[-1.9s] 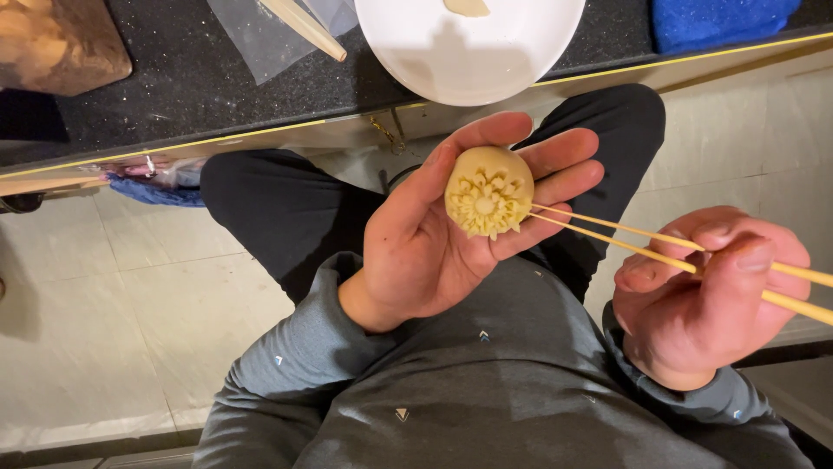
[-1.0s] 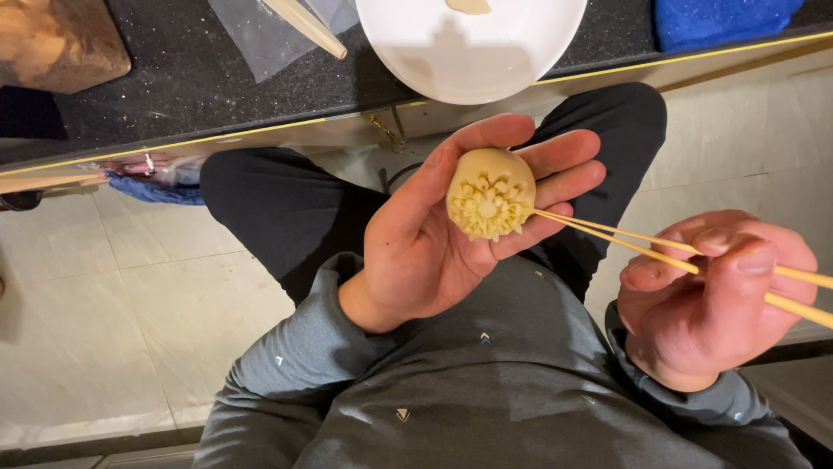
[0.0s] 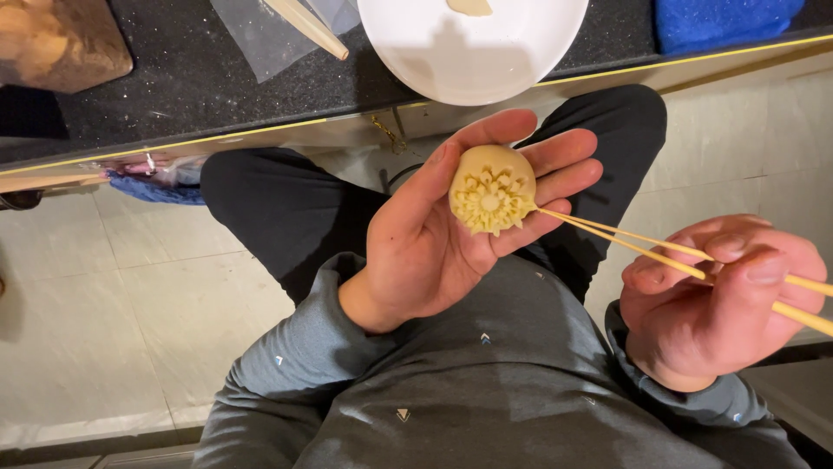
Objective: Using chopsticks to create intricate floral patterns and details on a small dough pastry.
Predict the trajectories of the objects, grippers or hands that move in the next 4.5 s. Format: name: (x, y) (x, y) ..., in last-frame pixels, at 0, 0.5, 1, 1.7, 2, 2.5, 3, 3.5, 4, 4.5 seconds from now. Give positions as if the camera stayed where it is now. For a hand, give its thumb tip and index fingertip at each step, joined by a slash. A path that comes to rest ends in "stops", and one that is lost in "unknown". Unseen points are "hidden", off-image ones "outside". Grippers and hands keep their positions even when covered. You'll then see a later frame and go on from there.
flower-shaped dough pastry: (492, 189) (497, 188) (503, 205) (510, 188) (509, 191) (509, 192) (509, 190) (502, 189) stops
pair of thin wooden chopsticks: (691, 261) (713, 251) (702, 262) (710, 264) (697, 277) (695, 275) (692, 274) (707, 261) (692, 263) (689, 257)
left hand: (458, 143)/(535, 121) (460, 141)/(527, 92) (479, 146)/(573, 146) (477, 142)/(556, 125) (476, 145)/(559, 130) (482, 160)/(555, 132) (481, 158)/(552, 130) (474, 157)/(542, 129) (476, 157)/(543, 132) (473, 151)/(544, 128)
right hand: (767, 254)/(717, 250) (809, 255)/(756, 258) (812, 273)/(752, 254) (766, 249)/(760, 264) (795, 298)/(747, 273) (785, 300)/(742, 279) (783, 296)/(739, 271) (808, 263)/(754, 249) (771, 258)/(724, 254) (762, 255)/(718, 240)

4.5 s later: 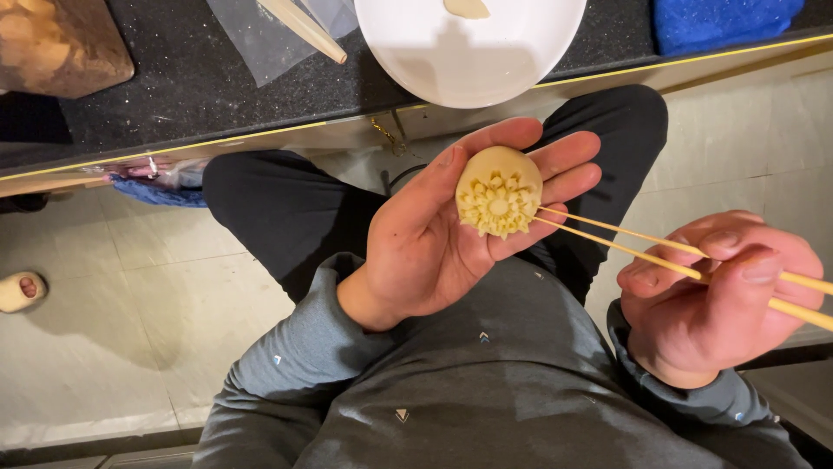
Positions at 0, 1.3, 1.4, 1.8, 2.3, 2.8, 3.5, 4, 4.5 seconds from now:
flower-shaped dough pastry: (498, 190) (496, 191) (496, 191) (495, 190) (498, 184) (514, 183) (519, 187) stops
pair of thin wooden chopsticks: (687, 259) (686, 263) (685, 263) (688, 262) (709, 264) (737, 248) (710, 276) stops
left hand: (468, 154)/(540, 131) (463, 152)/(535, 133) (463, 151)/(534, 132) (460, 150)/(535, 127) (455, 144)/(516, 126) (475, 156)/(540, 115) (481, 163)/(550, 122) stops
right hand: (760, 257)/(717, 241) (747, 255)/(715, 256) (753, 256)/(714, 253) (749, 251)/(714, 261) (789, 264)/(758, 267) outside/(783, 244) (795, 292)/(766, 276) (790, 292)/(752, 268) (782, 281)/(742, 259)

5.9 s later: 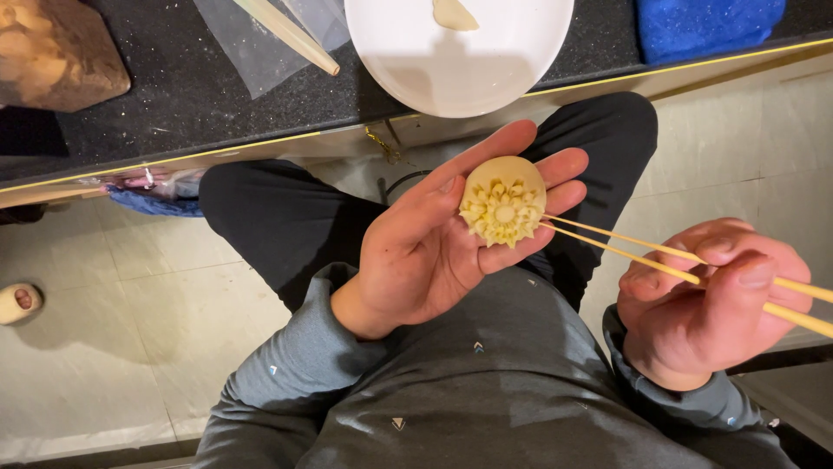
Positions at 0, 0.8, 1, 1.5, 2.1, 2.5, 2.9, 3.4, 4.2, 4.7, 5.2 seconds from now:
flower-shaped dough pastry: (502, 201) (504, 202) (504, 201) (505, 201) (502, 200) (502, 190) (511, 183) (510, 208) (514, 210) (512, 209) (507, 207)
pair of thin wooden chopsticks: (687, 266) (691, 260) (692, 260) (695, 261) (696, 265) (718, 261) (735, 260) (711, 279) (703, 280) (699, 281) (708, 274)
left hand: (467, 185)/(529, 130) (465, 185)/(532, 129) (465, 185)/(532, 129) (466, 185)/(529, 130) (465, 186)/(524, 128) (461, 169)/(523, 128) (472, 189)/(525, 130) (476, 196)/(540, 146) (478, 200)/(546, 149) (476, 197)/(545, 149) (472, 197)/(538, 143)
right hand: (747, 256)/(713, 252) (754, 247)/(711, 246) (742, 241)/(712, 247) (754, 245)/(714, 251) (767, 254)/(719, 254) (812, 268)/(761, 260) (818, 267)/(790, 244) (703, 260)/(761, 279) (783, 284)/(746, 278) (788, 300)/(745, 277) (806, 281)/(750, 270)

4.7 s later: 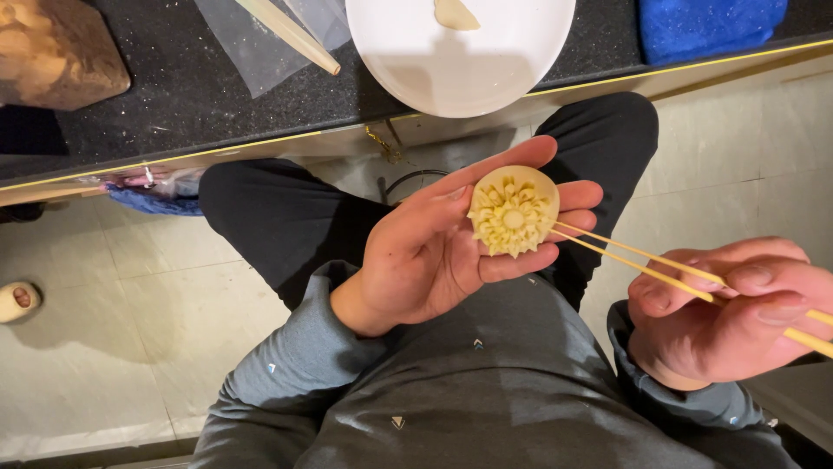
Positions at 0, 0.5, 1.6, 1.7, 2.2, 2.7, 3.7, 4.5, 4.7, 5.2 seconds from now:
flower-shaped dough pastry: (514, 210) (510, 208) (511, 209) (511, 209) (512, 208) (515, 207) (512, 189) (511, 209) stops
pair of thin wooden chopsticks: (702, 283) (710, 275) (699, 268) (699, 267) (701, 265) (705, 272) (740, 255) (704, 282) (700, 280) (697, 277)
left hand: (479, 198)/(548, 149) (474, 198)/(541, 144) (478, 199)/(541, 142) (475, 201)/(542, 144) (479, 199)/(542, 142) (479, 198)/(546, 140) (477, 198)/(516, 132) (477, 198)/(540, 154) stops
right hand: (791, 302)/(748, 279) (809, 283)/(752, 271) (776, 260)/(724, 259) (770, 253)/(721, 256) (737, 247)/(726, 259) (719, 250)/(751, 278) (823, 271)/(797, 240) (784, 288)/(750, 277) (783, 292)/(748, 276) (762, 280)/(742, 269)

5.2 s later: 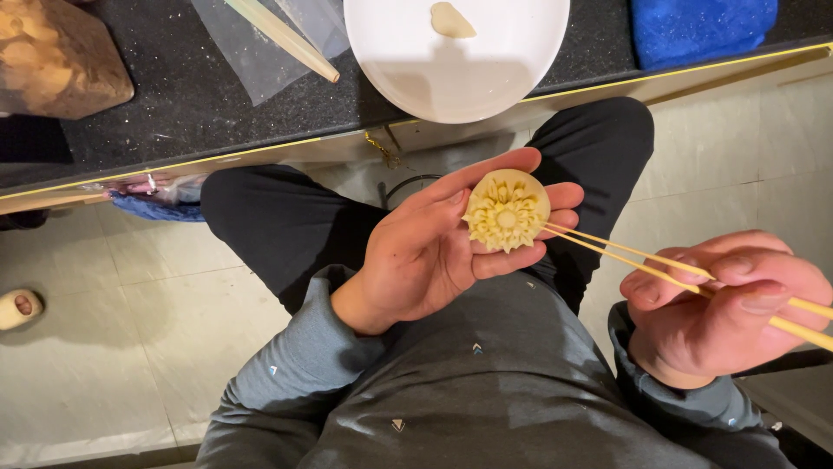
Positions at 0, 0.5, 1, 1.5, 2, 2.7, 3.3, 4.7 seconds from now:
pair of thin wooden chopsticks: (691, 278) (704, 272) (695, 270) (688, 266) (686, 265) (687, 266) (691, 266) (707, 260)
right hand: (755, 279)/(736, 269) (796, 279)/(748, 269) (755, 252)/(732, 264) (751, 258)/(718, 258) (734, 247)/(699, 258) (722, 247)/(717, 264) (750, 251)/(725, 264) (780, 247)/(745, 249)

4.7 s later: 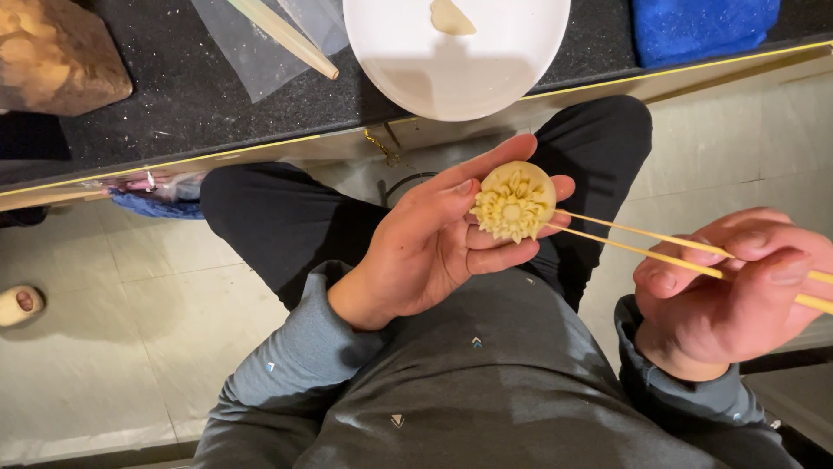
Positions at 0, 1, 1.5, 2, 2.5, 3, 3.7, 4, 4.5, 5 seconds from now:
pair of thin wooden chopsticks: (709, 259) (704, 258) (717, 264) (701, 264) (698, 263) (702, 263) (708, 269) (730, 267) (738, 244) (720, 262)
right hand: (783, 246)/(748, 248) (769, 243)/(738, 248) (806, 260)/(750, 256) (746, 240)/(736, 263) (763, 244)/(722, 258) (771, 247)/(734, 264) (775, 260)/(749, 279) (825, 278)/(778, 274) (807, 241)/(776, 228) (797, 256)/(755, 270)

